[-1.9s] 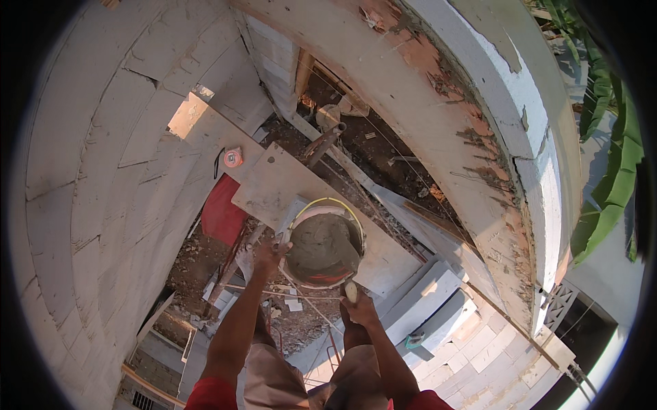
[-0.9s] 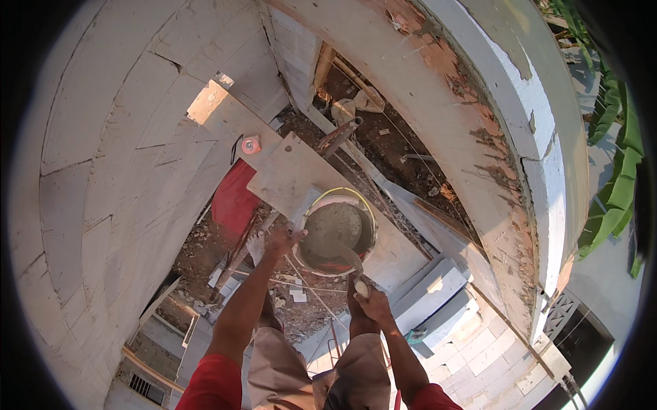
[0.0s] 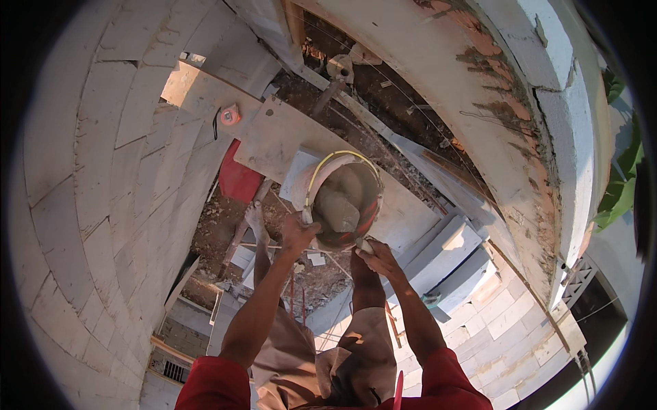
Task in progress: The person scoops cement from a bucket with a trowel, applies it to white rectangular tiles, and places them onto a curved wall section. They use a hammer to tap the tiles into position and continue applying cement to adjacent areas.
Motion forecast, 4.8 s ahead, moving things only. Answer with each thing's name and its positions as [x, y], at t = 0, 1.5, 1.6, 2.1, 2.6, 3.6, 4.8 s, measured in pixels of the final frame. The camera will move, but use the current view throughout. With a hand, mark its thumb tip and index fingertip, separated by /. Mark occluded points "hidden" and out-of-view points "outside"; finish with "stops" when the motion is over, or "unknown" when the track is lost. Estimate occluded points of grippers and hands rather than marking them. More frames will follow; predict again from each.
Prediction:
cement bucket with yellow handle: [340, 202] [309, 221] [309, 224] [303, 218] [324, 219] [324, 228] [354, 232]
trowel with wooden handle: [347, 223] hidden [591, 51] [595, 170] [589, 197] [391, 254] [587, 247]
left hand: [317, 225]/[311, 225] [285, 259]/[280, 254] [285, 261]/[282, 257] [278, 257]/[273, 254] [291, 257]/[286, 255] [291, 270]/[289, 265] [315, 273]/[312, 265]
right hand: [356, 250]/[360, 246] [606, 174]/[598, 168] [616, 164]/[602, 160] [595, 245]/[580, 243] [547, 246]/[555, 241] [398, 298]/[408, 283] [573, 288]/[559, 286]

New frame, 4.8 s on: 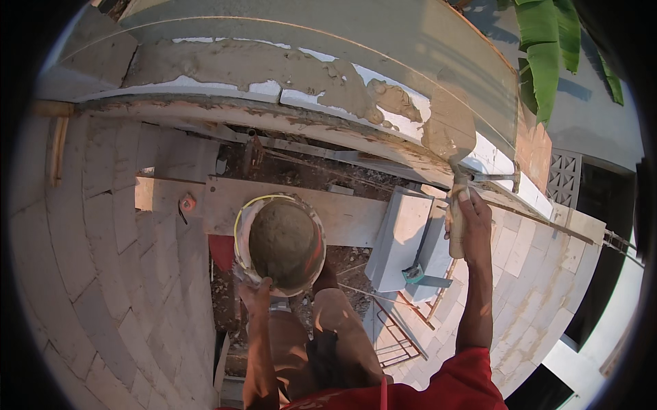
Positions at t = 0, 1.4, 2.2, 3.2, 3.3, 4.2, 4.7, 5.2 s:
cement bucket with yellow handle: [281, 244] [291, 243] [311, 231] [302, 221] [298, 221] [194, 232] [194, 230] [221, 226]
trowel with wooden handle: [453, 149] [323, 243] [452, 177] [326, 245] [325, 243] [150, 159] [167, 158] [160, 122]
left hand: [267, 280]/[263, 276] [274, 284]/[272, 279] [299, 267]/[293, 262] [291, 264]/[287, 262] [287, 265]/[283, 263] [177, 273]/[177, 273] [181, 273]/[179, 273] [202, 271]/[196, 269]
right hand: [458, 191]/[450, 198] [341, 271]/[350, 260] [468, 202]/[476, 193] [364, 256]/[365, 256] [366, 254]/[366, 255] [74, 213]/[87, 201] [82, 223]/[95, 203] [134, 147]/[104, 158]

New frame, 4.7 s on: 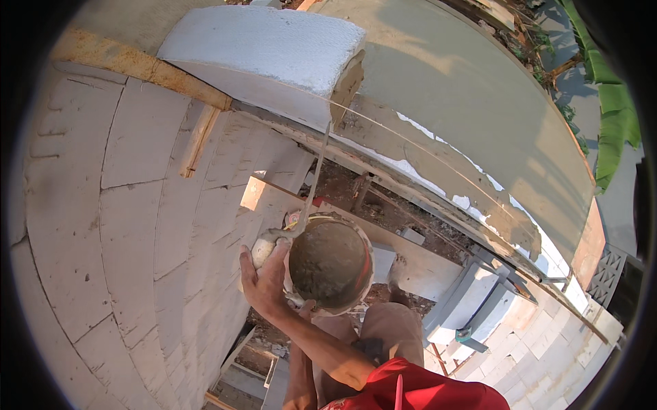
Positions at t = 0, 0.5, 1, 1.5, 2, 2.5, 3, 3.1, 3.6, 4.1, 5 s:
cement bucket with yellow handle: [328, 262] [355, 266] [359, 260] [409, 266] [432, 257] [416, 257] [421, 265] [421, 265] [423, 271] stops
trowel with wooden handle: [313, 187] [311, 149] [355, 278] [443, 277] stops
hand saw with teal handle: [470, 341] [470, 341] [470, 341] [470, 341] [470, 341] [476, 341] [486, 332] stops
left hand: [312, 298]/[308, 297] [332, 301]/[326, 298] [334, 292]/[328, 285] [392, 283]/[387, 272] [424, 265]/[422, 258] [409, 270]/[407, 265] [414, 284]/[412, 281] [414, 285]/[412, 282] [420, 294]/[419, 293] [479, 265]/[479, 254] [496, 281]/[501, 263]
right hand: [247, 246]/[271, 233] [341, 202]/[318, 209] [386, 323]/[386, 320] [427, 328]/[424, 327] [448, 335]/[441, 332] [456, 338]/[456, 335] [469, 351]/[467, 349] [469, 351]/[467, 349] [459, 349]/[456, 349] [426, 342]/[419, 340] [446, 344]/[440, 352]

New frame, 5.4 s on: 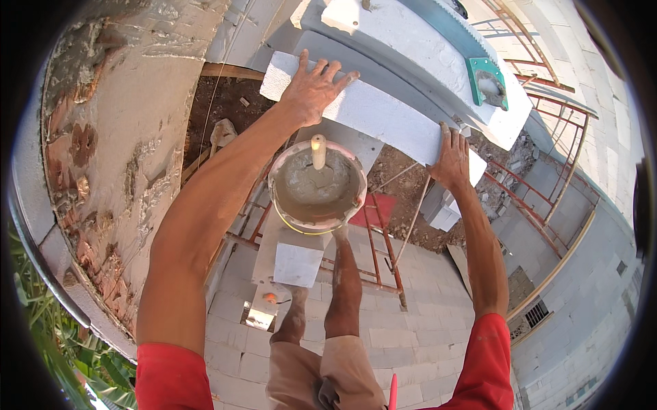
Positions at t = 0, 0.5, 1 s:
white rectangular block: [378, 115] [381, 195] outside
left hand: [316, 112]/[356, 73] [301, 226]/[340, 147] unknown
right hand: [435, 163]/[444, 121] [499, 242]/[538, 191] unknown

